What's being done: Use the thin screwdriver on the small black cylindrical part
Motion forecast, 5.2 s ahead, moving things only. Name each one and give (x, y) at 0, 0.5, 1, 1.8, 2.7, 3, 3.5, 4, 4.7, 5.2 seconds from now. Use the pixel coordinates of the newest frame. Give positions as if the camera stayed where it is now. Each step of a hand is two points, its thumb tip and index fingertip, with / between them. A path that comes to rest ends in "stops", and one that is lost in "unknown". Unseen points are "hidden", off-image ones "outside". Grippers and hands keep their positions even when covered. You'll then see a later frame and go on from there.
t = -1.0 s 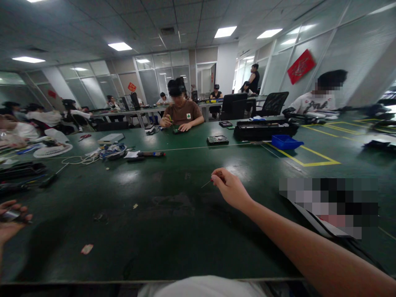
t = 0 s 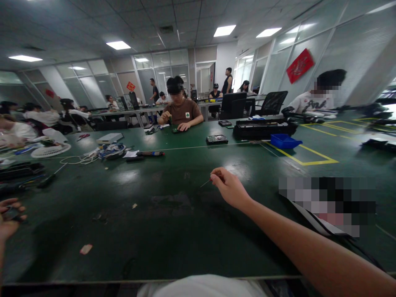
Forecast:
small black cylindrical part: hidden hidden (83, 175) (178, 179) (188, 183) stops
small round end insert: hidden hidden hidden (179, 179) (192, 183) stops

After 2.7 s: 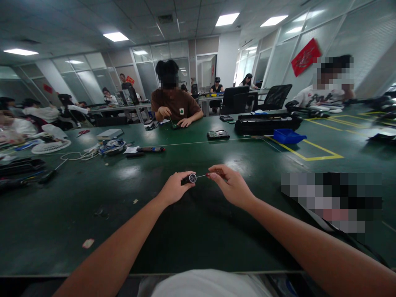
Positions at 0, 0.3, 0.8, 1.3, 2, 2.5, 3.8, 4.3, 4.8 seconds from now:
thin screwdriver with red handle: (207, 175) (207, 174) (209, 176) (210, 176) (211, 178) (209, 178) (215, 173) (218, 168) (218, 167)
small black cylindrical part: (189, 179) (188, 179) (189, 181) (190, 180) (191, 181) (189, 180) (191, 181) (186, 170) (209, 196)
small round end insert: (192, 178) (192, 178) (194, 180) (194, 179) (195, 180) (194, 179) (216, 200) stops
left hand: (194, 184)/(196, 174) (194, 184)/(196, 173) (195, 186)/(197, 175) (195, 185)/(197, 174) (196, 186)/(198, 175) (195, 185)/(197, 174) (196, 185)/(198, 175) (190, 173)/(190, 163) (214, 197)/(217, 197)
right hand: (212, 174)/(208, 171) (212, 173)/(210, 172) (212, 176)/(209, 175) (213, 175)/(209, 169) (215, 171)/(209, 169) (213, 174)/(208, 173) (222, 163)/(220, 168) (224, 161)/(221, 163) (224, 162)/(221, 163)

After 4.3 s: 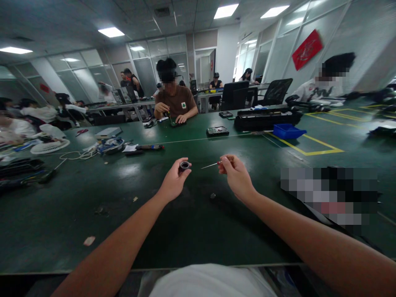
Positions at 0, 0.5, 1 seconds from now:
small black cylindrical part: (184, 167) (208, 192) (214, 197)
left hand: (189, 170)/(188, 160) (213, 193)/(216, 193) (219, 200)/(216, 195)

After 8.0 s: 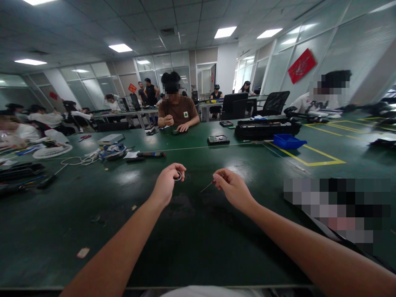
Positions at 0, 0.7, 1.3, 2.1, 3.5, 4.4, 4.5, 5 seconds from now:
small black cylindrical part: (178, 176) (188, 184) (190, 185) (192, 188) stops
left hand: (178, 175)/(184, 171) (192, 190)/(195, 179) (194, 190)/(196, 177) (196, 194)/(199, 181) stops

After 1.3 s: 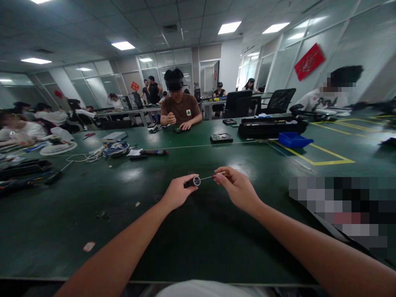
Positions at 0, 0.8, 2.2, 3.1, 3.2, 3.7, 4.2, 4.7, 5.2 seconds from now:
right hand: (218, 175)/(214, 173) (216, 176)/(219, 181) (218, 177)/(212, 171) (217, 175)/(213, 176) (217, 177)/(213, 173) (217, 177)/(213, 172) (218, 176)/(213, 172) (217, 176)/(215, 171) (223, 167)/(222, 170)

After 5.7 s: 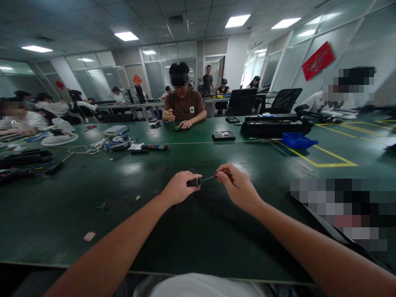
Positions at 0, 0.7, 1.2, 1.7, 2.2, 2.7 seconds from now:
small black cylindrical part: (194, 182) (187, 170) (192, 182) (194, 185) (192, 184) (169, 164)
left hand: (199, 189)/(203, 177) (192, 172)/(192, 164) (198, 184)/(199, 181) (199, 189)/(198, 186) (197, 186)/(197, 183) (179, 161)/(180, 161)

